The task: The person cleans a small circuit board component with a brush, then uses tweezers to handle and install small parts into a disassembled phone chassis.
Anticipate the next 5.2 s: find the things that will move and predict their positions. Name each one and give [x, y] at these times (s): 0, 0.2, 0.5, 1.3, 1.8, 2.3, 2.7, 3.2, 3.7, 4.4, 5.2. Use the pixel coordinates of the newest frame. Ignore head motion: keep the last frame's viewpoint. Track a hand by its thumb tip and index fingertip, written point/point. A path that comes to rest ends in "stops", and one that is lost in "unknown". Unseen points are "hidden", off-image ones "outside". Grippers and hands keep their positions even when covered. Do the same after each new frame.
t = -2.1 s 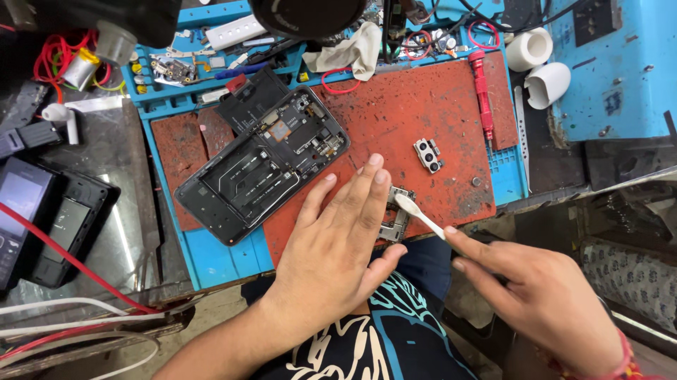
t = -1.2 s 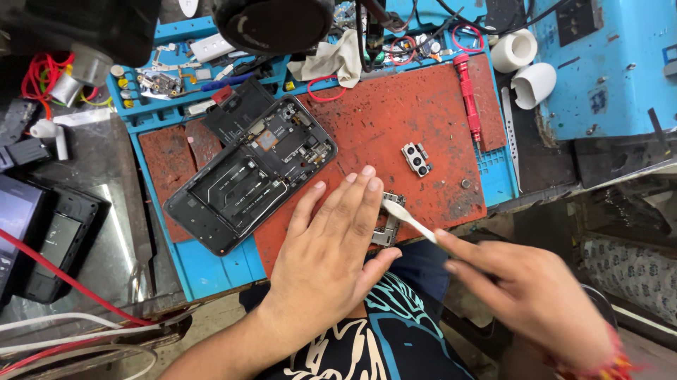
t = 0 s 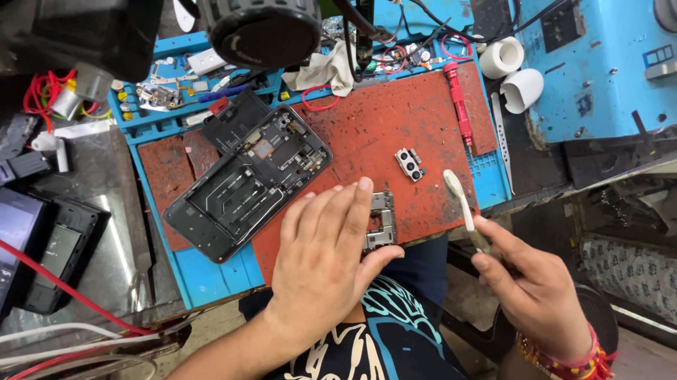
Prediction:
white toothbrush: [475, 234] [450, 244] [420, 257] [422, 253] [428, 256] [413, 242] [423, 252] [427, 255] [430, 257] [420, 244] [412, 235]
right hand: [474, 263]/[475, 221] [463, 284]/[465, 241] [431, 292]/[421, 242] [439, 293]/[414, 240] [448, 301]/[422, 249] [430, 286]/[411, 235] [442, 293]/[416, 243] [446, 297]/[420, 247] [444, 295]/[425, 249] [432, 282]/[415, 235] [428, 277]/[406, 230]

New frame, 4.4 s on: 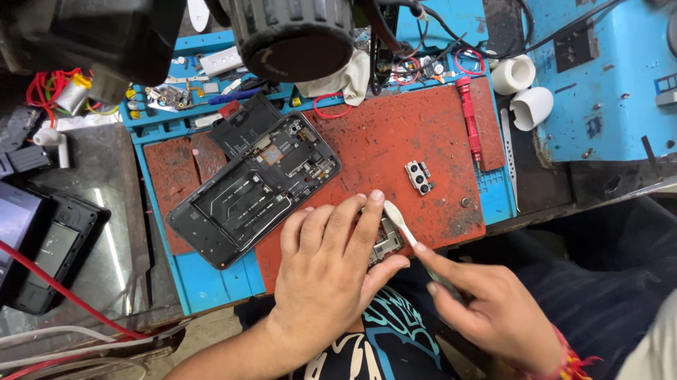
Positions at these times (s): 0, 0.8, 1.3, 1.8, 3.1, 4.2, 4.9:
white toothbrush: [423, 256] [415, 248] [433, 277] [431, 279] [428, 277] [432, 260] [434, 261]
left hand: [402, 264]/[373, 195] [399, 265]/[371, 194] [399, 265]/[370, 193] [394, 268]/[372, 195] [395, 267]/[374, 200] [360, 271]/[383, 201] [386, 272]/[380, 199]
right hand: [434, 296]/[419, 248] [430, 291]/[410, 243] [458, 323]/[431, 270] [446, 320]/[434, 272] [437, 315]/[426, 270] [440, 296]/[421, 249] [444, 293]/[422, 251]

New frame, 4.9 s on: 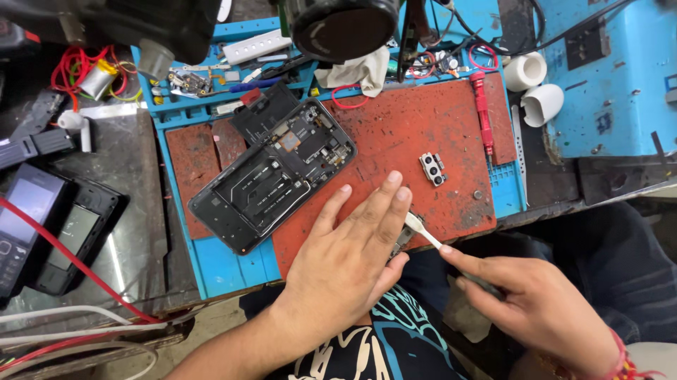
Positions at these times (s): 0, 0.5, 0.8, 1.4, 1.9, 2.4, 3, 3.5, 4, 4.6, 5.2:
white toothbrush: [449, 255] [440, 246] [439, 244] [441, 240] [458, 258] [446, 247] [456, 266] [448, 250] [449, 269] [442, 246] [449, 228]
phone circuit board: [402, 232] [403, 231] [405, 230] [405, 231] [403, 229] [403, 219] [407, 216] [404, 210] stops
left hand: [403, 263]/[403, 188] [404, 263]/[400, 185] [406, 263]/[401, 186] [404, 265]/[402, 187] [413, 269]/[399, 186] [417, 262]/[390, 179] [399, 253]/[401, 180] [410, 255]/[393, 186] [409, 257]/[403, 207] [408, 258]/[390, 189] [409, 256]/[392, 186]
right hand: [458, 287]/[437, 245] [455, 283]/[437, 243] [454, 280]/[434, 239] [455, 275]/[439, 235] [473, 295]/[455, 249] [453, 287]/[437, 229] [467, 307]/[451, 250] [453, 294]/[442, 245] [458, 308]/[437, 257] [468, 281]/[439, 244] [490, 259]/[446, 229]

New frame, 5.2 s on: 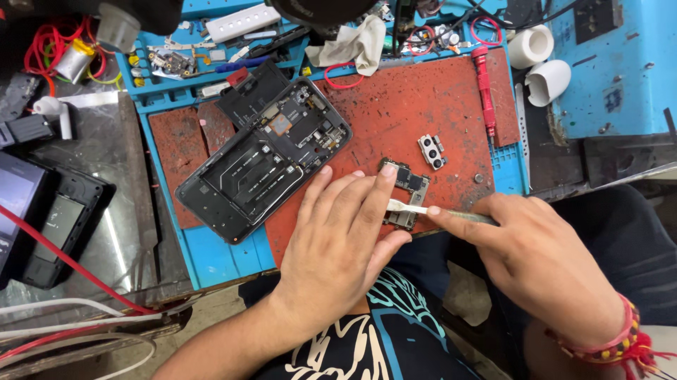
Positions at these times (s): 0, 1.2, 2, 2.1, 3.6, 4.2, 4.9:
white toothbrush: [446, 213] [502, 132] [497, 122] stops
phone circuit board: [400, 194] [412, 195] [438, 207] [415, 188] [407, 172] [410, 175] [418, 184]
phone camera module: [432, 152] [432, 152] [459, 148] [474, 157] [451, 185] [452, 191] [417, 196]
left hand: [404, 242]/[386, 170] [418, 243]/[396, 164] [439, 249]/[410, 157] [375, 192]/[414, 156] [380, 190]/[406, 162] [383, 188]/[407, 163] [397, 198]/[417, 177]
right hand: [488, 244]/[443, 214] [511, 149]/[526, 122] [478, 155]/[482, 147] [496, 161]/[497, 152] [458, 199]/[469, 177] [464, 204]/[479, 187] [437, 212]/[458, 200]

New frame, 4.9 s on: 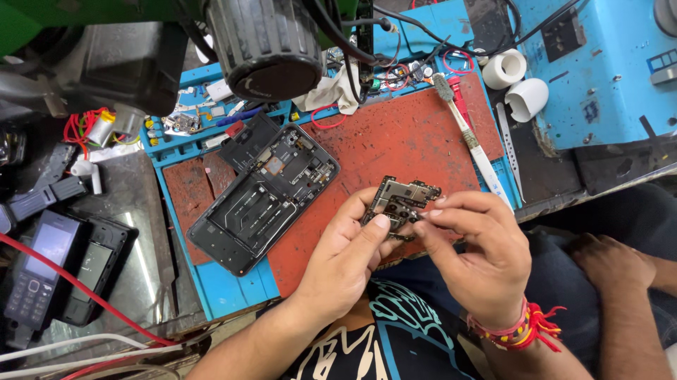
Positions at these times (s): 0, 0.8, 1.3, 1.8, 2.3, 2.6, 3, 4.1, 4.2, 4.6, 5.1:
phone circuit board: [400, 203] [404, 209] [405, 210] [410, 213] [411, 212] [411, 213] [412, 214] [412, 214] [411, 216] [413, 218] [414, 223]
left hand: [381, 217]/[400, 196] [392, 226]/[401, 213] [392, 226]/[403, 207] [398, 230]/[409, 207] [400, 231]/[410, 202] [398, 233]/[406, 206] [400, 232]/[408, 207] [398, 232]/[406, 208] [398, 233]/[404, 209] [401, 234]/[411, 212] [401, 238]/[415, 217]
right hand: [422, 227]/[437, 214] [432, 228]/[470, 184] [432, 234]/[485, 189] [435, 229]/[463, 187] [427, 230]/[452, 189] [430, 231]/[457, 187] [433, 230]/[453, 190] [436, 230]/[458, 189] [435, 229]/[454, 190] [435, 231]/[440, 203] [433, 233]/[438, 212]

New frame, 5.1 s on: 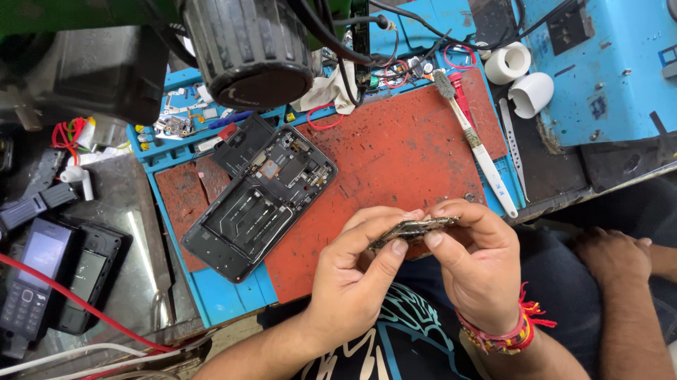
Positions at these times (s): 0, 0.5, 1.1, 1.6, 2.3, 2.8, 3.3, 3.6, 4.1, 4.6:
phone circuit board: [415, 228] [417, 233] [419, 228] [421, 233] [423, 237] [424, 236] [431, 241] [430, 240] [432, 239] [434, 244]
left hand: [402, 245]/[416, 223] [403, 247]/[416, 224] [403, 246]/[415, 223] [408, 251]/[417, 220] [408, 252]/[418, 230] [407, 251]/[415, 226] [413, 256]/[423, 236] [411, 255]/[420, 232] stops
right hand: [434, 238]/[440, 215] [435, 242]/[442, 226] [426, 251]/[433, 218] [427, 243]/[432, 225] [427, 246]/[433, 231] [426, 249]/[431, 228] [423, 250]/[432, 237] stops

